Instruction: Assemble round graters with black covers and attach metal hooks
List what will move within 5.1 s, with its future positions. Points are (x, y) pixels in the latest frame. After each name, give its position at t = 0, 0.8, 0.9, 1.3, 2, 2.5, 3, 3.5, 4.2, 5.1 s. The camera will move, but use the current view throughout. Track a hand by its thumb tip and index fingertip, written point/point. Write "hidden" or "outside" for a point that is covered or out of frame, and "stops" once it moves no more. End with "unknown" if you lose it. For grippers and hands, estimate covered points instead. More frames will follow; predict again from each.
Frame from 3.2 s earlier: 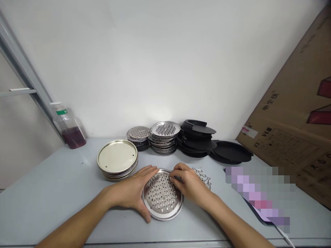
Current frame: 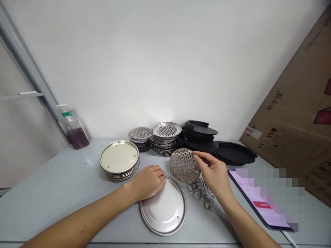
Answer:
flat perforated grater disc: (185, 165) (185, 166) (185, 166) (185, 166) (172, 206) (167, 207) (166, 203) (165, 199) stops
left hand: (164, 182)/(164, 182) (164, 181)/(163, 183) (165, 180)/(163, 183) (166, 179)/(165, 183) (153, 191)/(160, 180) (152, 219)/(163, 187) (153, 199)/(162, 185) (152, 197)/(161, 182) (152, 214)/(162, 179) (152, 212)/(160, 179)
right hand: (195, 155)/(192, 153) (194, 156)/(191, 154) (194, 156)/(191, 154) (194, 155)/(191, 154) (174, 180)/(170, 185) (168, 216)/(164, 192) (183, 221)/(168, 186) (179, 212)/(169, 183) (179, 206)/(166, 186) (179, 206)/(167, 184)

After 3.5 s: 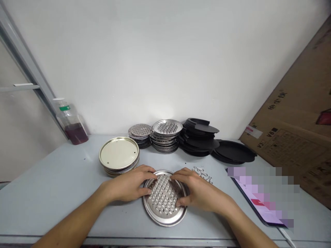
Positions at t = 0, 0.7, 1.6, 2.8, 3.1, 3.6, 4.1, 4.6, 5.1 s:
left hand: (152, 194)/(161, 179) (152, 210)/(162, 176) (152, 208)/(160, 176) (154, 199)/(162, 178) (155, 206)/(167, 172) (152, 214)/(165, 172) (150, 206)/(164, 171) (149, 211)/(163, 169) (148, 207)/(162, 168)
right hand: (179, 208)/(169, 180) (178, 202)/(166, 183) (178, 202)/(166, 181) (185, 202)/(168, 182) (184, 208)/(166, 177) (180, 224)/(166, 170) (181, 218)/(168, 173) (179, 220)/(165, 175) (179, 220)/(166, 175)

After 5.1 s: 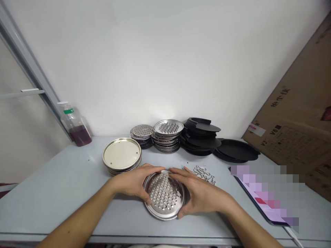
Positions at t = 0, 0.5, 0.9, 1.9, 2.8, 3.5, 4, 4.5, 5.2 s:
left hand: (151, 206)/(164, 168) (152, 206)/(165, 170) (153, 208)/(166, 165) (155, 208)/(166, 165) (152, 205)/(164, 169) (155, 204)/(165, 171) (157, 204)/(165, 168) (168, 139)/(170, 137) (167, 131)/(170, 133)
right hand: (182, 219)/(168, 174) (181, 221)/(166, 174) (182, 222)/(166, 174) (182, 218)/(168, 179) (183, 215)/(169, 174) (181, 181)/(176, 168) (177, 198)/(170, 175) (177, 184)/(173, 174) (178, 183)/(172, 173)

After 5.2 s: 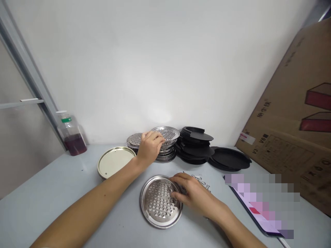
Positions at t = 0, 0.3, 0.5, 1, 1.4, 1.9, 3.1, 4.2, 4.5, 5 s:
slotted round metal grater lid: (164, 136) (166, 134) (175, 148) (168, 178) (167, 185) (159, 201) (162, 199) stops
left hand: (163, 140)/(166, 142) (162, 141)/(165, 143) (160, 154)/(162, 154) (153, 165)/(155, 166) (153, 175)/(155, 167) (144, 224)/(153, 191) (147, 224)/(155, 180) (163, 238)/(169, 186) (164, 238)/(169, 184) unknown
right hand: (173, 193)/(168, 182) (174, 187)/(170, 176) (179, 173)/(185, 153) (171, 204)/(175, 158) (172, 220)/(171, 167) (173, 241)/(163, 178) (180, 226)/(169, 179) stops

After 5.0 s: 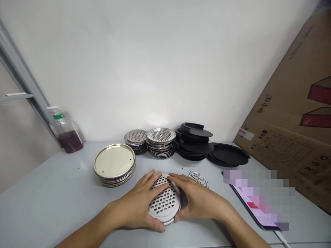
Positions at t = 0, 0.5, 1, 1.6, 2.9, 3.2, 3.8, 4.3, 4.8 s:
slotted round metal grater lid: (162, 197) (163, 198) (161, 198) (160, 197) (171, 183) (182, 173) (191, 195) (185, 188) (180, 192)
black round cover with half rim: (197, 130) (197, 130) (197, 130) (198, 128) hidden (145, 211) (158, 190) (159, 195) (156, 196)
right hand: (180, 222)/(168, 176) (175, 231)/(165, 175) (175, 233)/(165, 179) (169, 246)/(160, 180) (175, 170)/(175, 159) (190, 162)/(191, 151) (192, 174)/(187, 171) (189, 199)/(184, 170) (193, 224)/(183, 172)

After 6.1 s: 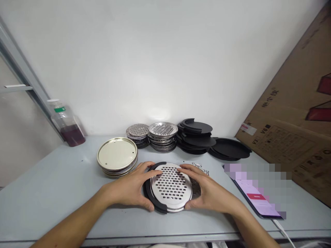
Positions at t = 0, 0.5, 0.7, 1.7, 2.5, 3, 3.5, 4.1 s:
left hand: (153, 214)/(162, 172) (154, 210)/(161, 163) (154, 211)/(161, 162) (152, 210)/(160, 163) (153, 209)/(165, 165) (152, 211)/(162, 164) (158, 225)/(170, 177) (158, 213)/(167, 173)
right hand: (187, 210)/(178, 169) (186, 206)/(178, 168) (185, 207)/(177, 168) (183, 208)/(176, 167) (181, 208)/(175, 167) (181, 207)/(175, 167) (186, 209)/(175, 171) (184, 203)/(175, 174)

